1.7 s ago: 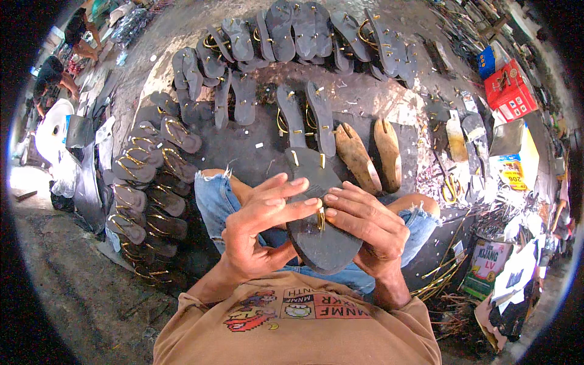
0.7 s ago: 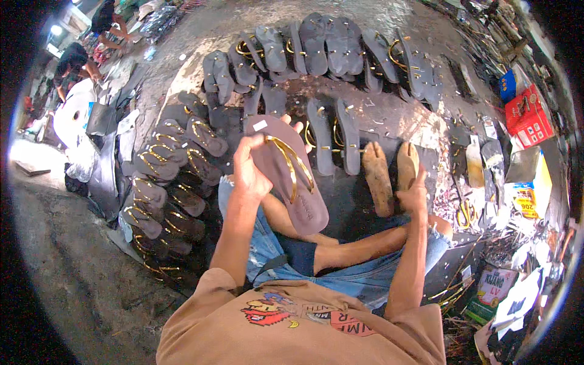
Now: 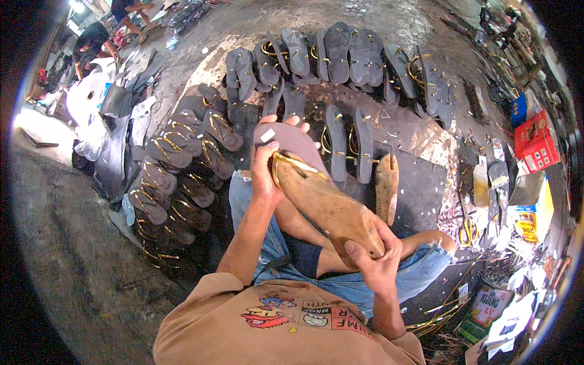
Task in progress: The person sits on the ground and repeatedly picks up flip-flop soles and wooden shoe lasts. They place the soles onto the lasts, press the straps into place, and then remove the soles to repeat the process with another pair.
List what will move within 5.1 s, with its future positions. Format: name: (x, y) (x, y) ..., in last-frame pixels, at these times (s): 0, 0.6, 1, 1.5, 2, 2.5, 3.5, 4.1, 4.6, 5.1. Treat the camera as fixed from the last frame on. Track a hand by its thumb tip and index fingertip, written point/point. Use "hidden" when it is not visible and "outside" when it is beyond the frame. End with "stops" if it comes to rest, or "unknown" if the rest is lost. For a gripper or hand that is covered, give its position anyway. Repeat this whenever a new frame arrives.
dark flip-flop with gold straps: (292, 151) (324, 182) (328, 218) (339, 238) (352, 201) (328, 221) (297, 181) (325, 219) (179, 163) (160, 165)
dark flip-flop with gold straps: (294, 100) (294, 100) (294, 100) (294, 100) (294, 100) (294, 100) (294, 100) (294, 100) (294, 100) (315, 128)
wooden shoe last: (328, 208) (331, 189) (309, 223) (311, 252) (342, 210) (354, 235) (351, 201) (329, 203) stops
left hand: (273, 143)/(268, 115) (304, 147)/(311, 131) (295, 218)/(316, 220) (279, 267)/(325, 257) (334, 221)/(333, 200) (313, 249)/(326, 254) (274, 186)/(315, 191) (304, 250)/(303, 232) (193, 178)/(189, 174) (230, 186)/(223, 169)
right hand: (349, 242)/(359, 212) (339, 228)/(350, 200) (359, 239)/(345, 233) (336, 284)/(332, 287) (315, 273)/(367, 217) (360, 284)/(354, 247) (355, 226)/(361, 196) (357, 202)/(353, 189) (291, 142)/(298, 122) (358, 161)/(356, 153)

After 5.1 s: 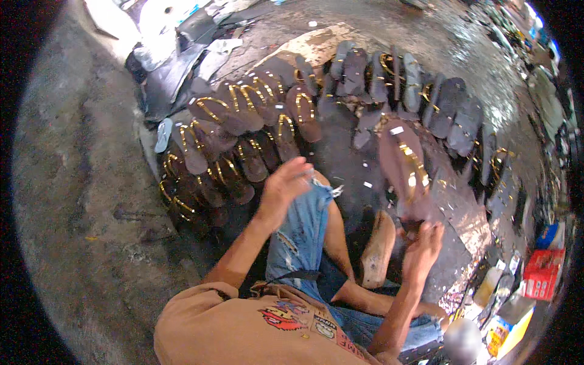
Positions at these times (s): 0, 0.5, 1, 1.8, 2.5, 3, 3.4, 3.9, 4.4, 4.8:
dark flip-flop with gold straps: (406, 172) (403, 301) (416, 300) (408, 292) (405, 299) (377, 262) (352, 205) (349, 177) (386, 236) (375, 255)
wooden shoe last: (431, 252) (431, 252) (431, 252) (431, 252) (431, 252) (431, 252) (429, 246) (394, 265) (391, 253) (360, 258)
left hand: (297, 181)/(294, 158) (379, 299)/(400, 298) (387, 304)/(403, 303) (375, 282)/(400, 282) (375, 288)/(400, 291) (373, 263)/(391, 242) (357, 158)/(368, 137) (355, 142)/(356, 117) (387, 197)/(398, 177) (346, 244)/(359, 253)
right hand: (422, 220)/(422, 211) (402, 301)/(424, 282) (404, 306)/(417, 298) (398, 305)/(415, 293) (388, 306)/(415, 285) (389, 282)/(401, 266) (409, 258)/(437, 255) (380, 308)/(408, 279) (361, 291)/(396, 263) (379, 292)/(378, 273)

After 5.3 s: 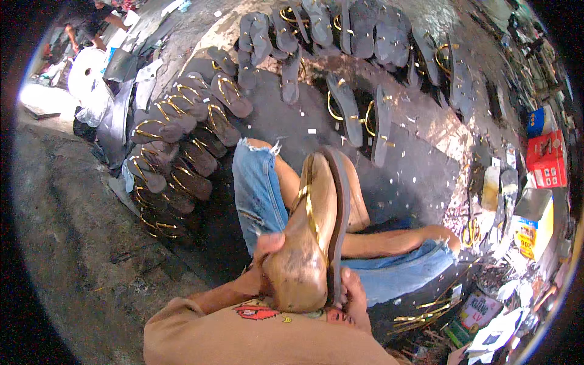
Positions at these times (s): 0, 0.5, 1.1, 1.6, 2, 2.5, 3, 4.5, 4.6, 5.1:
dark flip-flop with gold straps: (333, 224) (368, 199) (327, 191) (349, 149) (306, 124) (322, 206) (135, 157) (148, 154) stops
dark flip-flop with gold straps: hidden hidden hidden hidden hidden hidden hidden (277, 133) (334, 147) (373, 219)
wooden shoe last: (304, 235) (357, 208) (352, 211) (344, 172) (428, 180) stops
left hand: (269, 239)/(313, 234) (362, 244)/(344, 188) (329, 231)/(338, 234) (315, 188)/(327, 177) (285, 154)/(275, 139) (283, 221)/(285, 209) (145, 168)/(145, 168) (299, 182)/(287, 169) (318, 198)/(304, 181) (360, 234)/(372, 226)
right hand: (344, 266)/(338, 282) (356, 239)/(356, 224) (332, 305)/(363, 230) (326, 231)/(368, 184) (412, 199)/(436, 180) (362, 203)/(365, 179) (390, 182)/(397, 166) (398, 176)/(400, 169) (400, 180)/(399, 171) (382, 238)/(393, 222)

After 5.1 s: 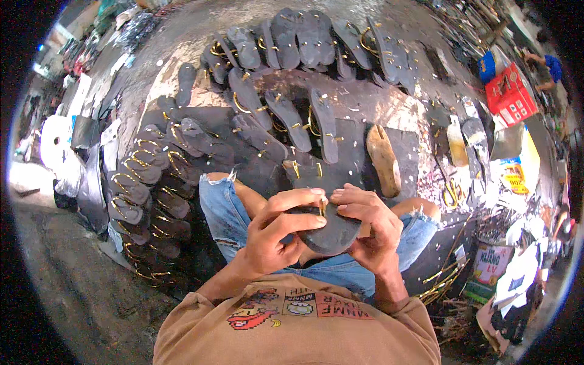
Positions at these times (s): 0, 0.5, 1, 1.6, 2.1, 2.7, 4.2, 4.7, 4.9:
dark flip-flop with gold straps: (321, 210) (326, 224) (270, 187) (221, 165) (216, 154) (264, 173) (316, 170) (286, 194) (286, 181)
wooden shoe last: (299, 189) (299, 189) (299, 189) (319, 184) (275, 207) (280, 184) (317, 188) (297, 208) (301, 193)
left hand: (315, 228)/(319, 216) (312, 234)/(317, 213) (266, 198)/(266, 166) (186, 142)/(183, 125) (214, 139)/(204, 116) (258, 148)/(256, 131) (296, 197)/(298, 182) (303, 229)/(315, 231) (299, 211)/(317, 197)
right hand: (339, 225)/(341, 207) (340, 234)/(343, 214) (332, 206)/(349, 174) (330, 213)/(339, 188) (317, 232)/(317, 203) (302, 219)/(307, 189) (292, 258)/(338, 187) (308, 283)/(328, 211) (299, 265)/(326, 186)

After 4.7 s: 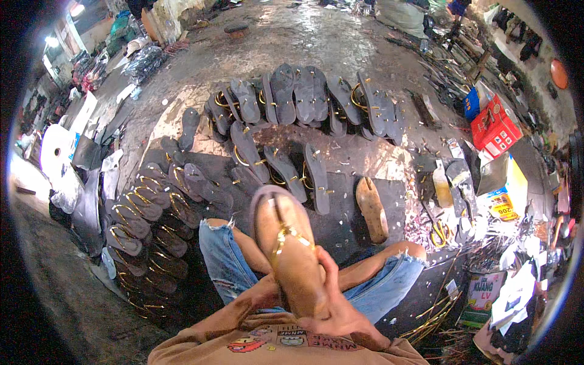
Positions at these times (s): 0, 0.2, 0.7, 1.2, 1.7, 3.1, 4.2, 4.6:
dark flip-flop with gold straps: (283, 242) (285, 230) (232, 217) (324, 260) (257, 237) (133, 239) stops
dark flip-flop with gold straps: (246, 181) (246, 181) (246, 181) (246, 181) (246, 181) (297, 252) (298, 262) (247, 221)
wooden shoe last: (292, 254) (296, 241) (287, 265) (292, 221) stops
left hand: (297, 273)/(307, 275) (293, 257)/(310, 245) (233, 226)/(255, 221) (307, 298)/(322, 281) (241, 264)/(236, 251) (287, 270)/(293, 251) (286, 289)/(297, 272) (229, 204)/(232, 169)
right hand: (302, 319)/(319, 256) (293, 302)/(318, 235) (302, 290)/(312, 243) (317, 250)/(333, 192) (301, 233)/(297, 200) (316, 261)/(314, 248) (309, 278)/(305, 259) (305, 257)/(316, 227)

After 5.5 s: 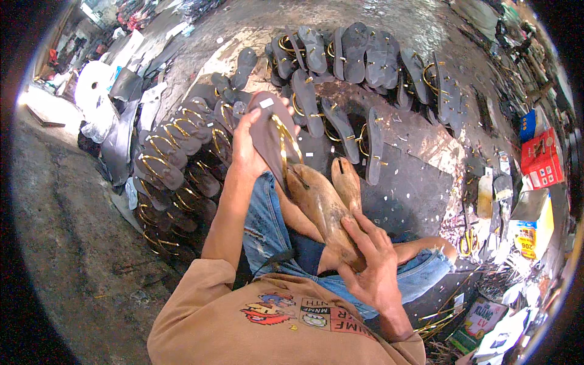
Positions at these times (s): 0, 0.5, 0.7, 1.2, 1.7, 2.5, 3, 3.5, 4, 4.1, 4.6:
dark flip-flop with gold straps: (276, 141) (325, 180) (329, 181) (333, 233) (360, 224) (335, 205) (357, 158) (338, 207) (143, 202) (136, 217) (150, 228)
dark flip-flop with gold straps: (241, 113) (241, 113) (241, 113) (241, 113) (241, 113) (241, 113) (241, 113) (241, 113) (241, 113) (241, 113) (276, 172)
wooden shoe last: (324, 214) (328, 195) (326, 194) (309, 247) (346, 234) (350, 222) (344, 193) (407, 192) stops
left hand: (257, 113)/(269, 95) (309, 146)/(317, 124) (305, 172)/(318, 161) (284, 243)/(316, 247) (348, 267)/(338, 220) (331, 249)/(340, 253) (312, 191)/(321, 180) (323, 233)/(312, 197) (160, 222)/(159, 219) (149, 231)/(150, 231) (236, 166)/(248, 156)
right hand: (345, 259)/(355, 216) (330, 242)/(352, 206) (324, 241)/(343, 208) (344, 262)/(325, 275) (341, 260)/(337, 251) (335, 295)/(360, 231) (327, 249)/(371, 204) (390, 198)/(391, 188) (284, 154)/(297, 137) (278, 152)/(291, 135) (301, 236)/(287, 219)

